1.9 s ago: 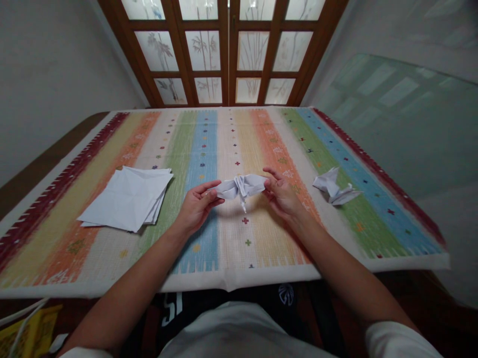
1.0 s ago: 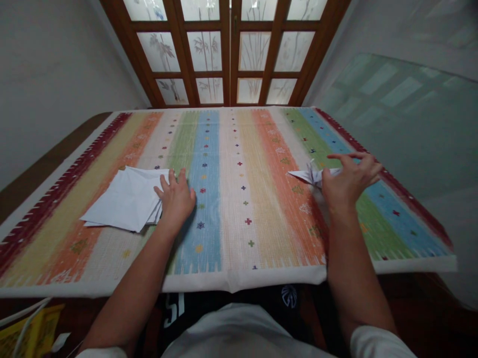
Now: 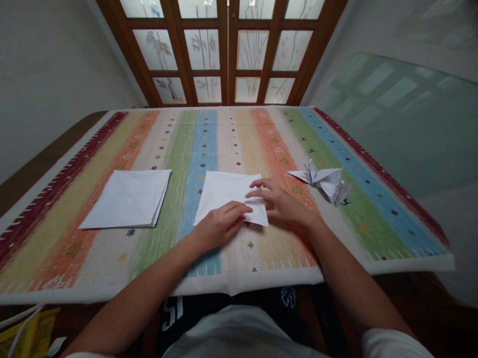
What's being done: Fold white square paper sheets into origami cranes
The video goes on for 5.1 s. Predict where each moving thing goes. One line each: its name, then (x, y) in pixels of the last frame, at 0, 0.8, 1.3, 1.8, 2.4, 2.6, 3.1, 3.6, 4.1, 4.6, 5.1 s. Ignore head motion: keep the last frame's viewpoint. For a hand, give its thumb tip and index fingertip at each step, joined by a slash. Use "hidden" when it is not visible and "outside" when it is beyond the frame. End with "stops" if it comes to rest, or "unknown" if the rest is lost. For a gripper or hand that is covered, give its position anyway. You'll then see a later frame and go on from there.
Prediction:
left hand: (241, 220)/(253, 214) (212, 198)/(212, 175) (234, 218)/(239, 211) (238, 223)/(233, 217) (230, 210)/(235, 200) (231, 211)/(237, 207) (236, 216)/(238, 206) (221, 193)/(221, 195) (216, 190)/(202, 166) (211, 199)/(218, 179) (236, 213)/(233, 187)
right hand: (255, 210)/(246, 200) (264, 197)/(263, 190) (256, 221)/(247, 210) (254, 207)/(243, 208) (249, 201)/(244, 181) (249, 202)/(242, 185) (248, 200)/(247, 197) (253, 200)/(254, 171) (255, 207)/(242, 203) (248, 209)/(242, 206) (246, 205)/(244, 197)

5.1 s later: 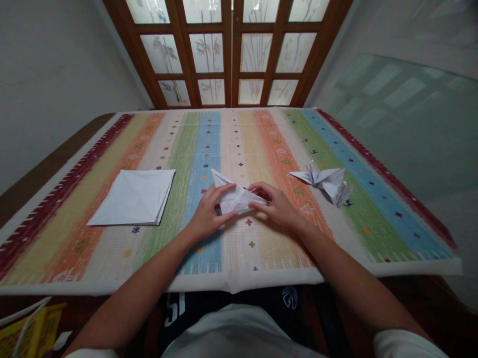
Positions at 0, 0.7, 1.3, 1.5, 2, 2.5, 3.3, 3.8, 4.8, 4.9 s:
white square paper sheet: (238, 200) (246, 214) (250, 214) (252, 215) (251, 217) (250, 220) (246, 205) (245, 218) (243, 200) (243, 200)
left hand: (238, 212)/(236, 187) (236, 216)/(243, 201) (238, 220)/(244, 212) (236, 223)/(243, 211) (238, 229)/(238, 220) (235, 240)/(243, 228) (233, 227)/(238, 222) (239, 247)/(248, 225) (230, 212)/(231, 199) (230, 207)/(227, 194)
right hand: (248, 205)/(246, 197) (246, 202)/(246, 205) (249, 202)/(251, 204) (255, 200)/(253, 202) (259, 201)/(261, 201) (259, 203)/(260, 204) (264, 196)/(262, 193) (256, 214)/(250, 217) (255, 205)/(261, 199) (253, 204)/(260, 190)

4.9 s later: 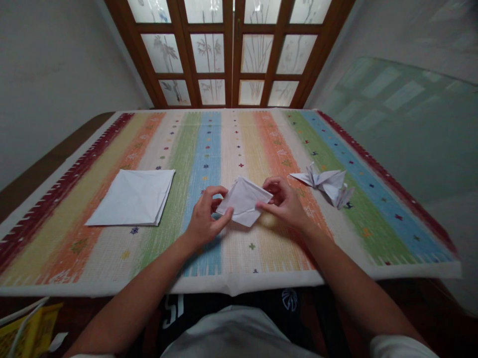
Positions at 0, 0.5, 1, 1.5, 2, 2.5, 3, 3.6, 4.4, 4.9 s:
white square paper sheet: (243, 201) (239, 204) (241, 208) (237, 207) (239, 210) (240, 211) (241, 210) (239, 213) (241, 215) (241, 220)
left hand: (230, 208)/(227, 195) (225, 202)/(229, 200) (231, 213)/(234, 201) (225, 210)/(231, 199) (237, 229)/(235, 221) (235, 219)/(235, 217) (233, 217)/(234, 219) (231, 216)/(239, 196) (232, 219)/(233, 214) (232, 220)/(228, 213)
right hand: (254, 206)/(260, 191) (252, 204)/(245, 201) (252, 212)/(246, 214) (249, 236)/(235, 210) (248, 219)/(245, 221) (249, 211)/(248, 217) (249, 206)/(241, 196) (247, 208)/(240, 208) (248, 213)/(244, 202) (250, 224)/(247, 219)

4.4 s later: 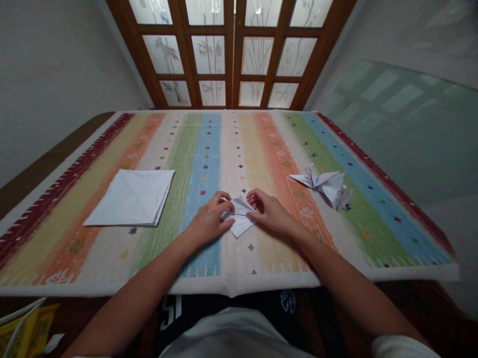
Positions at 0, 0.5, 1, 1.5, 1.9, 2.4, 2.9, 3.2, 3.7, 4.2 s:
left hand: (231, 220)/(232, 215) (231, 221)/(227, 214) (232, 217)/(235, 208) (234, 231)/(237, 225) (234, 220)/(236, 219) (231, 220)/(234, 218) (231, 220)/(236, 217) (231, 220)/(238, 213) stops
right hand: (247, 214)/(244, 202) (249, 225)/(247, 220) (251, 215)/(252, 218) (247, 223)/(243, 225) (244, 220)/(243, 218) (247, 212)/(240, 202) (244, 216)/(238, 221) (245, 215)/(239, 217) stops

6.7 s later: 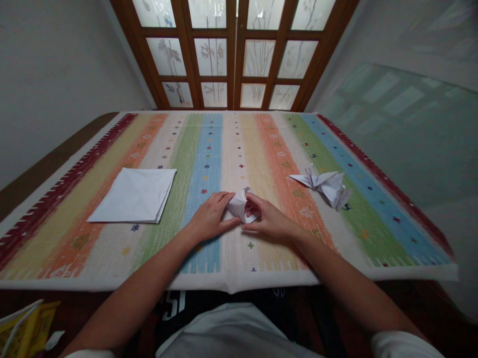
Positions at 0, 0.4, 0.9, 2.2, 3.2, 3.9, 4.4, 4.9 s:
right hand: (241, 229)/(237, 206) (242, 213)/(240, 211) (248, 200)/(251, 195) (244, 206)/(241, 208) (239, 219)/(243, 219) (242, 210)/(248, 206) (243, 213)/(249, 205) (261, 201)/(254, 205)

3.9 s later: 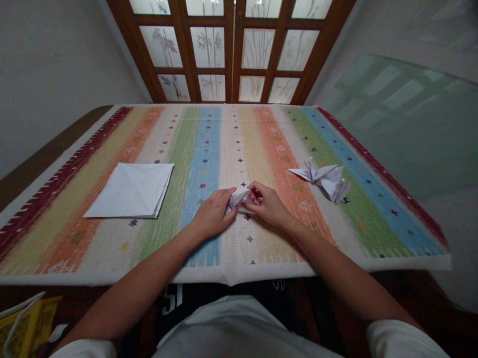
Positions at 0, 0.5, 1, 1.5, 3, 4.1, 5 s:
left hand: (235, 207)/(239, 191) (236, 212)/(244, 192) (236, 211)/(242, 197) (229, 209)/(234, 200) (238, 220)/(240, 197) (242, 217)/(239, 189) (241, 212)/(243, 189)
right hand: (241, 204)/(247, 200) (242, 207)/(248, 199) (260, 195)/(252, 199) (251, 212)/(248, 203) (251, 199)/(246, 196) (245, 194)/(245, 195) (243, 207)/(245, 198)

